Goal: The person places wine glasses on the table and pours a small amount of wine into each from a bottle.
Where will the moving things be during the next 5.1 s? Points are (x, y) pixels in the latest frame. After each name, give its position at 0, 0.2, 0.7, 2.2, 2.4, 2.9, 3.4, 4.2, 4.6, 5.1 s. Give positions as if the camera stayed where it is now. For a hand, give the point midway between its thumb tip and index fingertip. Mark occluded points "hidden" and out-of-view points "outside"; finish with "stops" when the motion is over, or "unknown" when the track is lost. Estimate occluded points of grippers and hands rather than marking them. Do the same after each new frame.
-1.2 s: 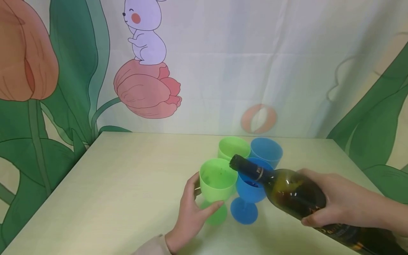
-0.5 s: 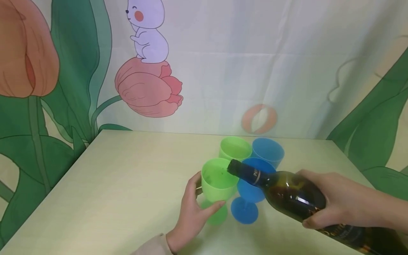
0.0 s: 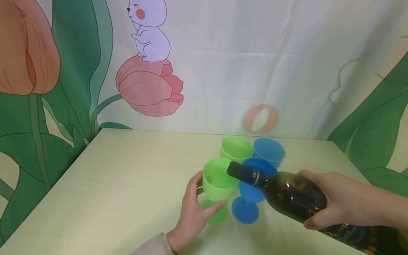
right hand: (290, 198) (290, 199) (291, 200) (291, 204) stops

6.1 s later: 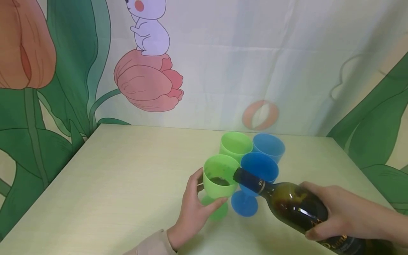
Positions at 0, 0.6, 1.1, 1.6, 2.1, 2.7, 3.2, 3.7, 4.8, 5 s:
dark green wine bottle: (310, 214) (313, 216) (313, 209) (314, 193) (318, 179) (319, 163) (319, 155) (316, 151) (314, 148) (314, 148)
right hand: (291, 207) (295, 209) (295, 199) (298, 182) (302, 172) (305, 159) (305, 152) (303, 148) (303, 144) (303, 144)

